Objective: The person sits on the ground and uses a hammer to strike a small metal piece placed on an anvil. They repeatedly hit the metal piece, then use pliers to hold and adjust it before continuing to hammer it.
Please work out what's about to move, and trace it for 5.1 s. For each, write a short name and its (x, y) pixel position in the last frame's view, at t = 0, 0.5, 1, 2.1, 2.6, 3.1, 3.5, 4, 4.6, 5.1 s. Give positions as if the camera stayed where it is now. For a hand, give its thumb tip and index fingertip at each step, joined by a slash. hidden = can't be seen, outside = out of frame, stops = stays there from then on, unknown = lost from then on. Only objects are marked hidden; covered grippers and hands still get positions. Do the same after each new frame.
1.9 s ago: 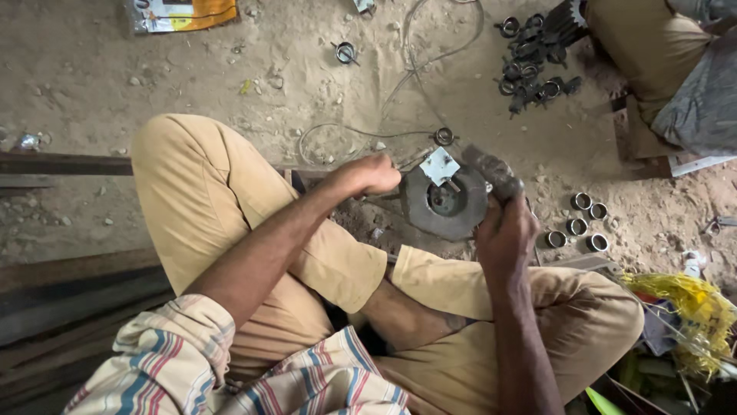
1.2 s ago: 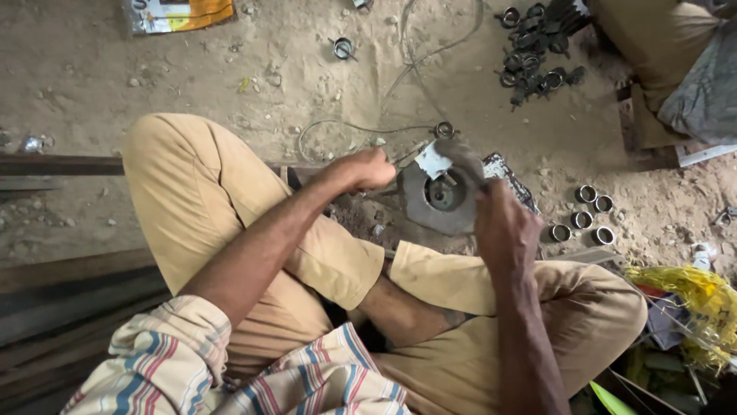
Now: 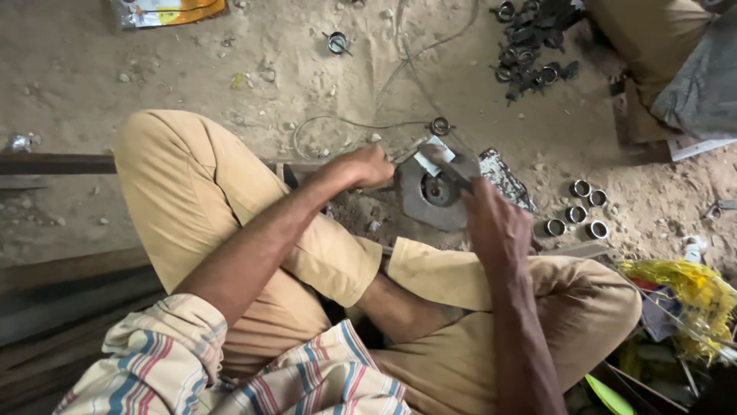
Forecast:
ball-peen hammer: (454, 174) (494, 173) (471, 175) (503, 170) (479, 170) (442, 169) (445, 165) (460, 166) (463, 169) (464, 162)
right hand: (467, 192)/(477, 190) (489, 186)/(493, 175) (473, 190)/(480, 194) (499, 174)/(502, 172) (471, 181)/(476, 175) (454, 193)/(464, 191) (455, 187)/(466, 190) (465, 183)/(474, 187) (468, 187)/(474, 186) (475, 182)/(481, 188)

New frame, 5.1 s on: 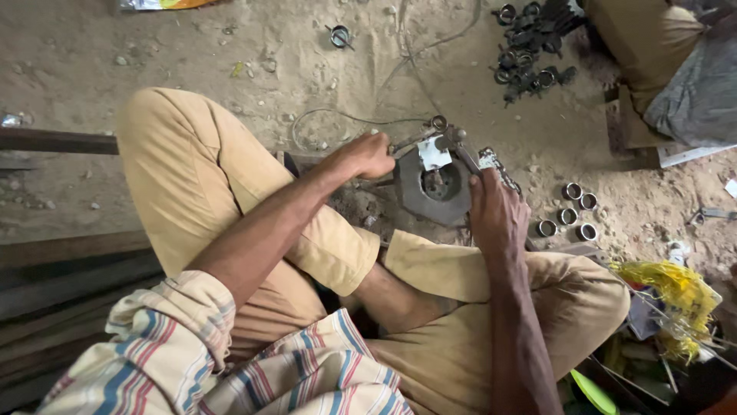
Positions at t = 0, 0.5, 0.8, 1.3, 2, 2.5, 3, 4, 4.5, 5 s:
ball-peen hammer: (468, 159) (465, 161) (451, 164) (474, 158) (447, 165) (481, 159) (477, 162) (466, 155) (468, 162) (523, 148)
right hand: (477, 179)/(483, 186) (472, 178)/(480, 182) (458, 182)/(469, 187) (483, 174)/(490, 177) (459, 184)/(471, 190) (478, 175)/(482, 176) (481, 177)/(485, 190) (478, 176)/(481, 177) (472, 182)/(483, 186) (516, 164)/(511, 174)

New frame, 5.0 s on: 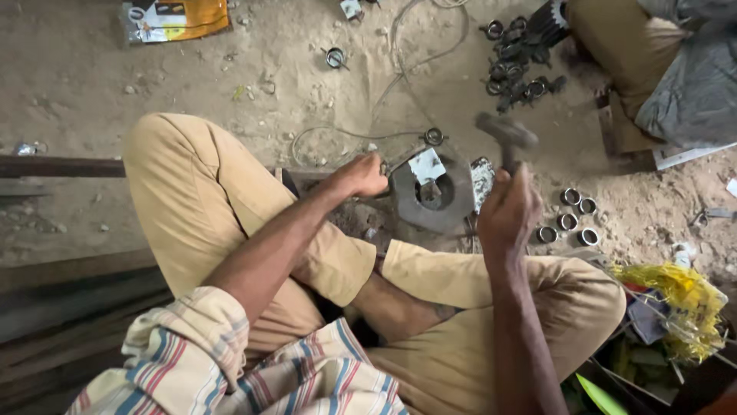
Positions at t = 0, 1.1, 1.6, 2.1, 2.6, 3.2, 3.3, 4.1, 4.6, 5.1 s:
ball-peen hammer: (508, 153) (512, 157) (483, 162) (461, 164) (486, 156) (533, 149) (533, 152) (457, 180) (451, 181) (545, 160)
metal pliers: (388, 167) (386, 169) (386, 167) (383, 165) (386, 166) (386, 157) (382, 160) (388, 164) (388, 161) (401, 150)
small square metal piece with pin: (426, 166) (424, 169) (425, 165) (422, 165) (426, 166) (428, 145) (427, 151) (440, 159) (439, 155) (467, 151)
left hand: (378, 180)/(372, 173) (380, 180)/(372, 169) (378, 176)/(371, 169) (385, 178)/(370, 168) (375, 178)/(367, 177) (376, 172)/(371, 181) (377, 169)/(374, 160) (379, 175)/(380, 165) (377, 172)/(377, 161) (390, 153)/(397, 132)
right hand: (501, 169)/(498, 179) (507, 169)/(503, 170) (479, 175)/(481, 171) (468, 181)/(477, 182) (485, 172)/(488, 178) (524, 167)/(513, 181) (524, 169)/(513, 184) (456, 191)/(461, 152) (456, 196)/(454, 165) (551, 185)/(517, 165)

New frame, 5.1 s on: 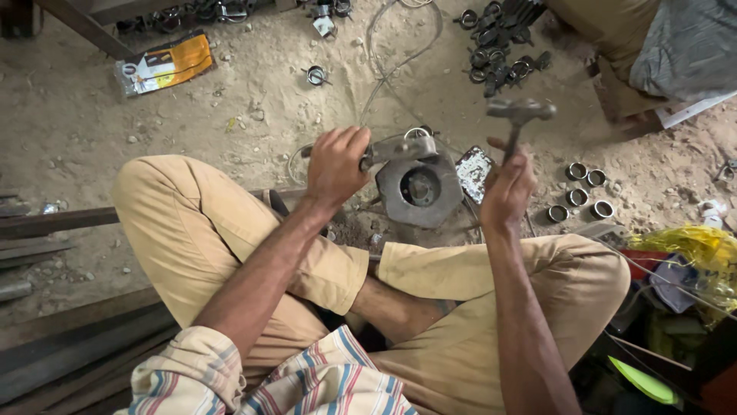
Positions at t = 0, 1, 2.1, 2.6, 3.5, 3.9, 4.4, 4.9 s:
ball-peen hammer: (514, 135) (480, 135) (429, 167) (426, 172) stops
metal pliers: (373, 151) (368, 155) (360, 169) (353, 165) (334, 173) (348, 179) (347, 178) (344, 173)
small square metal piece with pin: (418, 142) (395, 142) (386, 165) stops
left hand: (363, 156)/(366, 134) (363, 169)/(357, 161) (349, 185)/(350, 179) (342, 187)/(342, 173) (319, 186)/(327, 172) (329, 190)/(335, 190) (332, 190)/(342, 181) (325, 184)/(329, 180)
right hand: (521, 159)/(491, 144) (497, 148)/(470, 166) (439, 173)/(447, 179) (431, 178)/(436, 178) (439, 185)/(445, 192) stops

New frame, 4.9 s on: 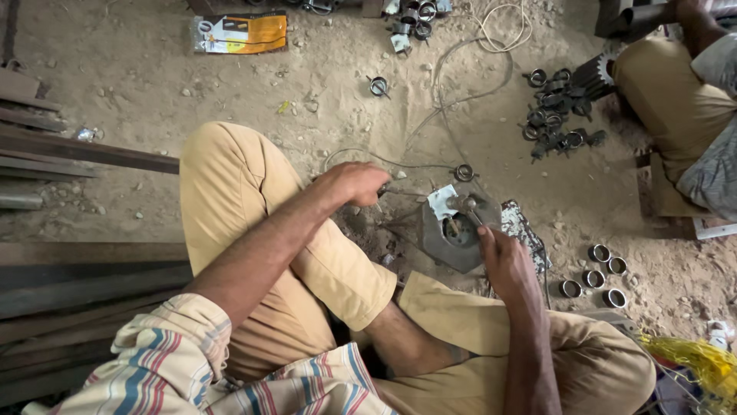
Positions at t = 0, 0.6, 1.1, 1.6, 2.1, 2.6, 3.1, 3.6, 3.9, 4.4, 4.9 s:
ball-peen hammer: (477, 218) (476, 218) (474, 218) (475, 217) (476, 217) (477, 218) (478, 212) (463, 214) stops
right hand: (484, 230)/(480, 241) (484, 229)/(482, 242) (483, 229)/(482, 238) (484, 230)/(483, 237) (485, 231)/(481, 244) (484, 230)/(483, 243) (490, 223)/(490, 234) (474, 225)/(479, 232) (466, 225)/(475, 237) stops

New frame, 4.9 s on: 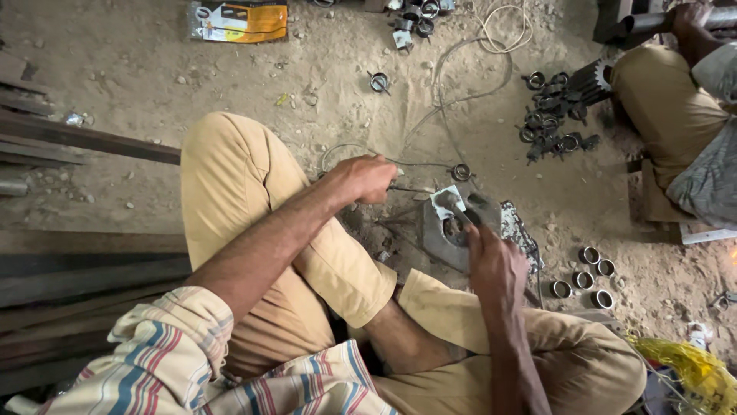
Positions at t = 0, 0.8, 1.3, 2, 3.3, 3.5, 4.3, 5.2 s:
ball-peen hammer: (463, 216) (481, 221) stops
metal pliers: (395, 187) (385, 187) (410, 179) (391, 196) (400, 205) stops
left hand: (378, 192)/(382, 186) (370, 190)/(372, 185) (408, 178)/(413, 176) (372, 203)/(381, 200) (382, 204)/(383, 201) (378, 205)/(382, 205) (375, 206)/(384, 206) (384, 213)/(378, 208)
right hand: (472, 228)/(475, 239) (482, 231)/(491, 245) (476, 234)/(484, 243) stops

